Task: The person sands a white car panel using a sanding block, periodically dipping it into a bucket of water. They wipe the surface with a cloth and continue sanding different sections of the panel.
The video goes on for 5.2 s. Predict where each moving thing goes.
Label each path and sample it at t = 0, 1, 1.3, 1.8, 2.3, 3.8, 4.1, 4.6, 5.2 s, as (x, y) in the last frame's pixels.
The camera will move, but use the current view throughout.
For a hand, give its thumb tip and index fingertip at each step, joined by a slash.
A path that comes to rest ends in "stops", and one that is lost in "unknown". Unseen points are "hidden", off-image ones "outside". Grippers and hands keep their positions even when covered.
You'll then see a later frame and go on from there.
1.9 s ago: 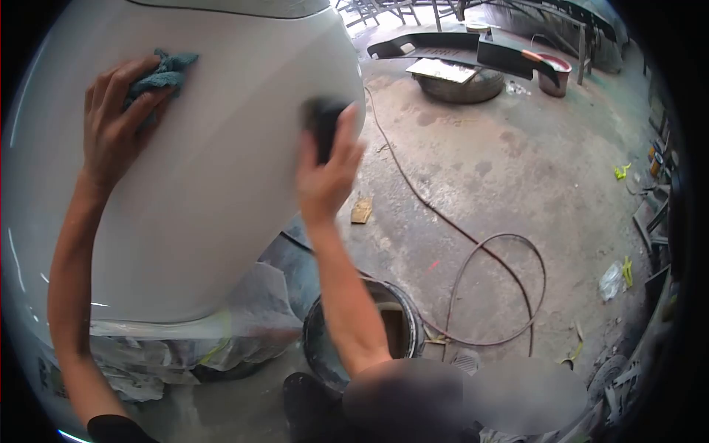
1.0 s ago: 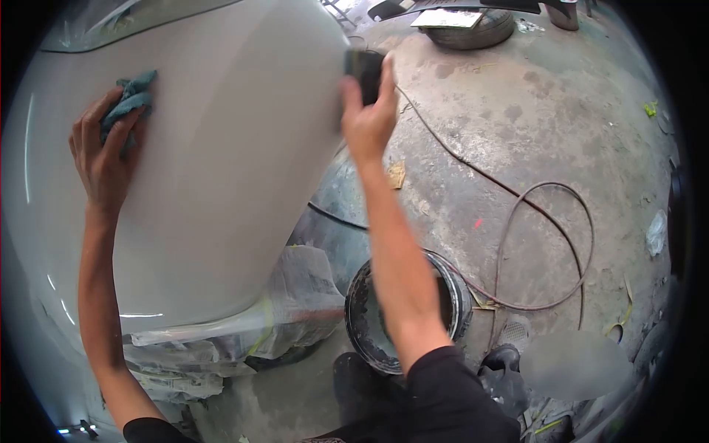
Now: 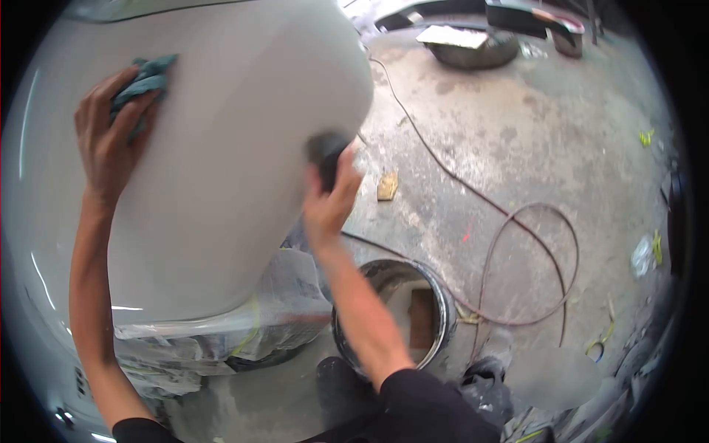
black sanding block: (328, 157) (273, 190) (356, 73) (346, 96) (346, 137) (300, 220) (336, 166) (283, 194) (265, 196)
right hand: (310, 167)/(350, 146) (273, 188)/(288, 161) (325, 96)/(367, 58) (319, 115)/(363, 83) (320, 147)/(369, 128) (288, 217)/(330, 199) (318, 170)/(364, 153) (280, 195)/(305, 170) (272, 189)/(282, 161)

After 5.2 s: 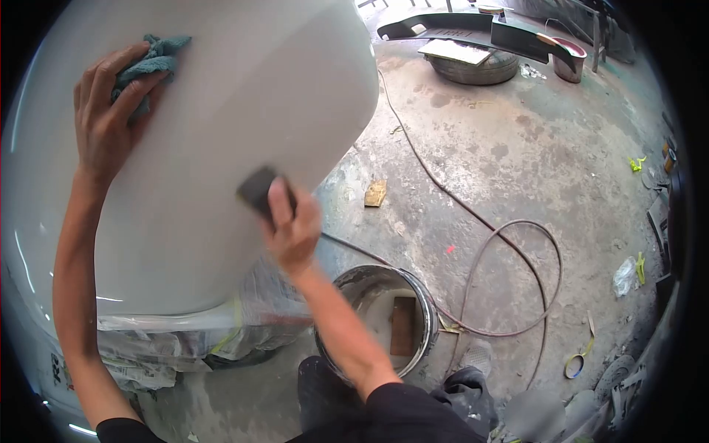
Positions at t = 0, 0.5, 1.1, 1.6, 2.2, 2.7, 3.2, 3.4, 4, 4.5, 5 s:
black sanding block: (264, 194) (299, 129) (386, 88) (377, 124) (319, 189) (300, 196) (284, 191) (378, 75) (311, 143) (309, 175) (310, 193)
right hand: (269, 187)/(286, 160) (288, 151)/(319, 115) (373, 81)/(406, 66) (346, 132)/(394, 120) (308, 181)/(356, 167) (288, 196)/(329, 176) (280, 187)/(308, 160) (343, 90)/(395, 63) (302, 148)/(347, 118) (296, 178)/(345, 155) (300, 187)/(345, 170)

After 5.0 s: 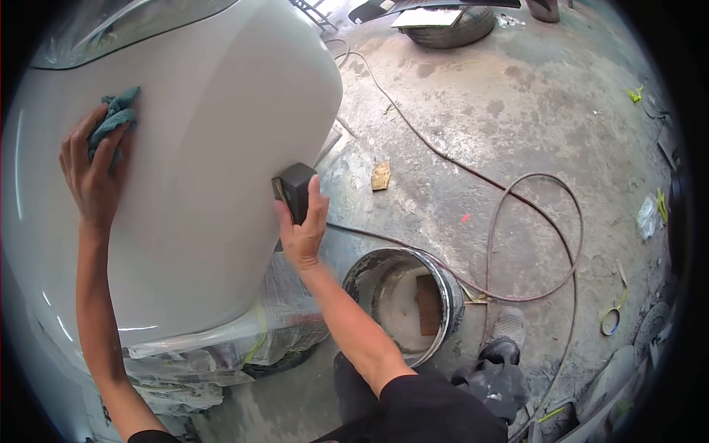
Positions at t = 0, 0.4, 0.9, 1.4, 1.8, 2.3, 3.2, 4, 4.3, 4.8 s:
black sanding block: (295, 192) (320, 170) (306, 183) (283, 163) (243, 245) (235, 238) (316, 178) (358, 208) (361, 209) (402, 207)
teal cloth: (113, 120) (114, 119) (114, 118) (115, 119) (114, 121) (114, 120) (113, 117) (212, 145) (302, 82) (304, 275)
left hand: (121, 135)/(122, 121) (120, 134)/(121, 122) (119, 135)/(121, 121) (120, 135)/(121, 121) (123, 134)/(122, 124) (122, 134)/(122, 123) (118, 133)/(120, 121) (223, 165)/(221, 158) (324, 106)/(329, 97) (297, 287)/(309, 275)
right hand: (285, 188)/(324, 162) (307, 162)/(350, 145) (292, 173)/(338, 147) (278, 165)/(306, 131) (251, 228)/(244, 219) (247, 227)/(245, 214) (299, 180)/(342, 160) (355, 196)/(376, 188) (369, 193)/(385, 189) (408, 193)/(421, 187)

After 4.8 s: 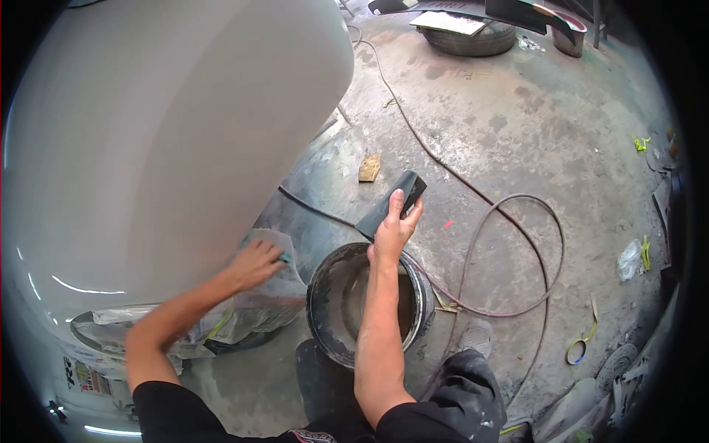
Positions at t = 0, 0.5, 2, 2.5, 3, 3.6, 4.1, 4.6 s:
black sanding block: (391, 204) (390, 213) (400, 211) (318, 132) outside (274, 66) (255, 133) (275, 111)
teal cloth: (279, 257) hidden (277, 225) (102, 46) (141, 134) (129, 141) stops
left hand: (271, 269)/(284, 258) (408, 302)/(405, 289) (297, 237)/(300, 210) (130, 92)/(123, 53) (162, 173)/(158, 155) (152, 182)/(144, 166) stops
right hand: (401, 191)/(414, 187) (405, 201)/(400, 195) (420, 201)/(408, 194) (304, 135)/(354, 103) (287, 7)/outside (253, 75)/(310, 31) (247, 122)/(278, 84) (262, 100)/(309, 59)

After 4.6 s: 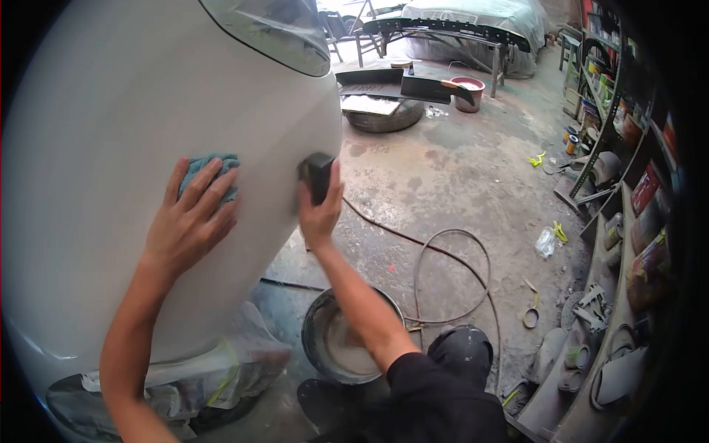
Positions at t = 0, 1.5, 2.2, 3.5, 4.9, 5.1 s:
black sanding block: (317, 178) (348, 88) (324, 122) (341, 132) (344, 131) (342, 139)
right hand: (306, 170)/(343, 148) (332, 89)/(361, 79) (309, 130)/(344, 106) (325, 134)/(361, 116) (323, 140)/(355, 122) (331, 137)/(362, 124)

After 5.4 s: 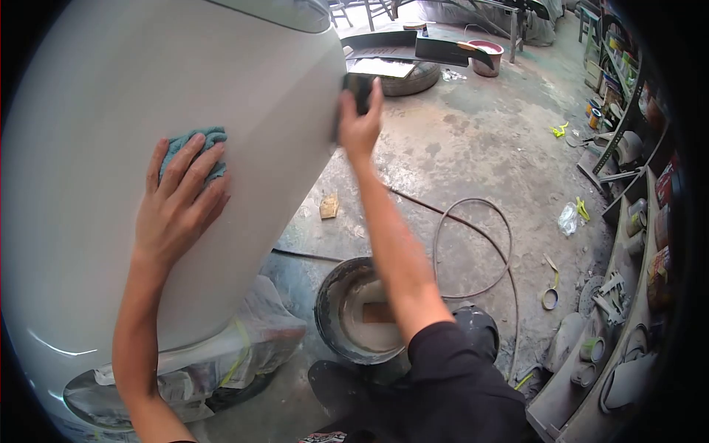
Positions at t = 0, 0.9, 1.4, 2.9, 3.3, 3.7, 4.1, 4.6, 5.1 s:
black sanding block: (356, 97) (343, 153) (353, 67) (218, 208) (289, 104) (339, 61) (341, 52) (352, 61) (332, 59)
teal cloth: (194, 153) (193, 154) (194, 154) (137, 205) stops
left hand: (215, 191)/(221, 174) (214, 191)/(221, 175) (215, 192)/(218, 177) (155, 238)/(163, 208) stops
right hand: (333, 105)/(366, 88) (335, 148)/(357, 147) (326, 88)/(364, 65) (233, 197)/(245, 164) (272, 116)/(319, 79) (311, 71)/(356, 44) (319, 58)/(359, 34) (332, 66)/(365, 52) (304, 72)/(348, 42)

